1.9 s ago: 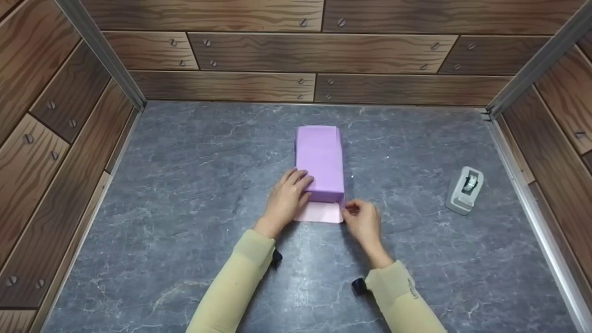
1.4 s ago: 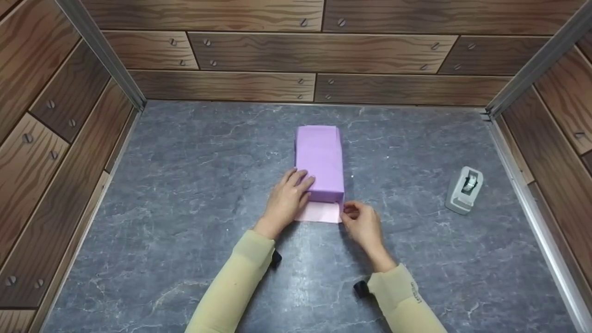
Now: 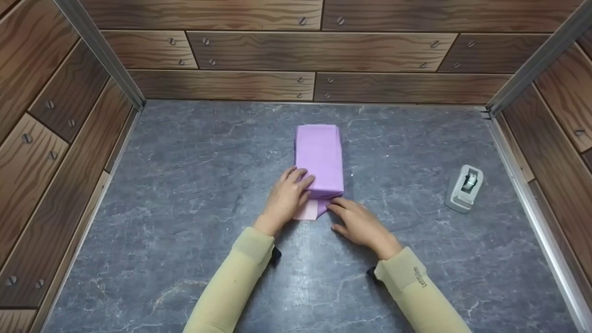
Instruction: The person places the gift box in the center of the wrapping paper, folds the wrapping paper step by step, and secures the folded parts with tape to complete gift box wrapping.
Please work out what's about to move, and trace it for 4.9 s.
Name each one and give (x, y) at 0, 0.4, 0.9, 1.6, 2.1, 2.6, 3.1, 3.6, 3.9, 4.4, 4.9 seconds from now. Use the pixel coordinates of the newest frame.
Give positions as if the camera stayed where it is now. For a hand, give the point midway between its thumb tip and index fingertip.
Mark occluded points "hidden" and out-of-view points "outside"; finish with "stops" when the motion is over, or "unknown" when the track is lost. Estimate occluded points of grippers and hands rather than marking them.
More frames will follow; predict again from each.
right hand: (337, 218) (338, 216) (337, 219) (325, 236) (319, 251) (332, 227) (324, 238) (344, 207) (343, 191) (339, 187) (339, 186)

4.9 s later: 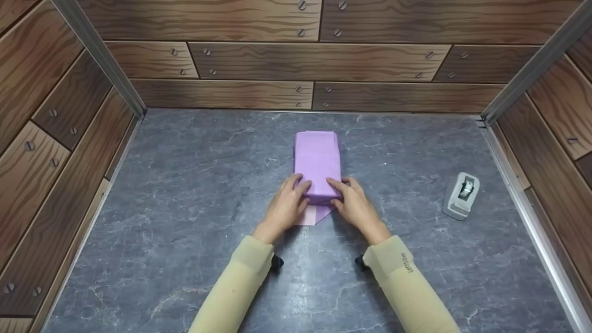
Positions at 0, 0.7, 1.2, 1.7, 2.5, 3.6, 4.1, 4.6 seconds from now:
left hand: (317, 193) (301, 202) (300, 204) (299, 204) (299, 206) (298, 212) (300, 215) unknown

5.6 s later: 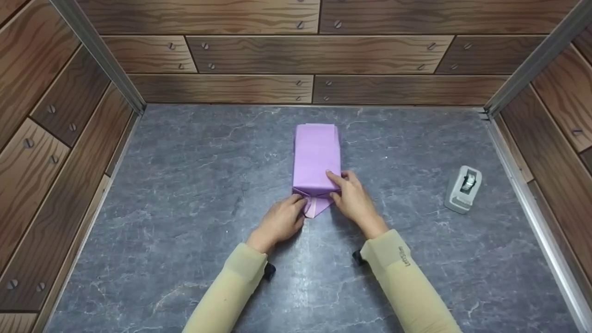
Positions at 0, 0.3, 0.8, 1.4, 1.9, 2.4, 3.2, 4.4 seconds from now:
left hand: (314, 211) (315, 219) (320, 218) (319, 222) (319, 222) (319, 223) (317, 221) (316, 188)

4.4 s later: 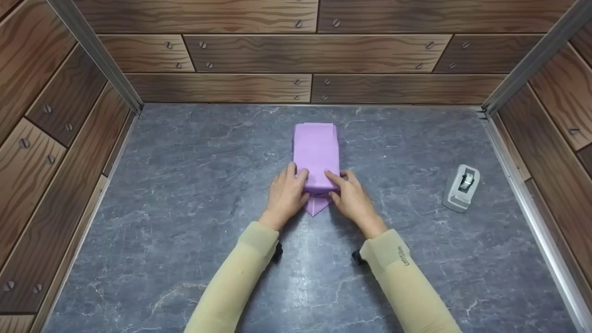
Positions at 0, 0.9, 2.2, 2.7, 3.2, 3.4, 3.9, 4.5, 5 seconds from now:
left hand: (314, 187) (308, 190) (321, 217) (323, 212) (323, 213) (323, 213) (320, 203) (324, 194) (327, 194)

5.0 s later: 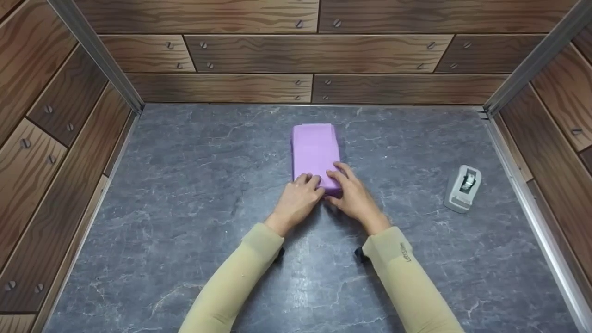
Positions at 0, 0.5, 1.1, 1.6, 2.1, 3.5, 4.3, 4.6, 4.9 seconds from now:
right hand: (335, 188) (332, 188) (332, 187) (332, 187) (333, 187) (455, 178) (468, 200) stops

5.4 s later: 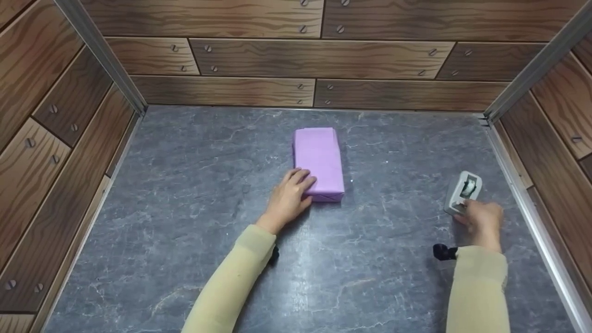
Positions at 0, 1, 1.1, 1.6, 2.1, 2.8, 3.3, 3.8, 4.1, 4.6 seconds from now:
piece of clear tape: (466, 199) (466, 199) (467, 199) (465, 205) (463, 211) (461, 213) (461, 214) (460, 215) (450, 217) (391, 211)
right hand: (472, 207) (469, 206) (469, 206) (470, 210) (465, 218) (465, 223) (468, 222) (467, 223) (454, 227) (398, 214)

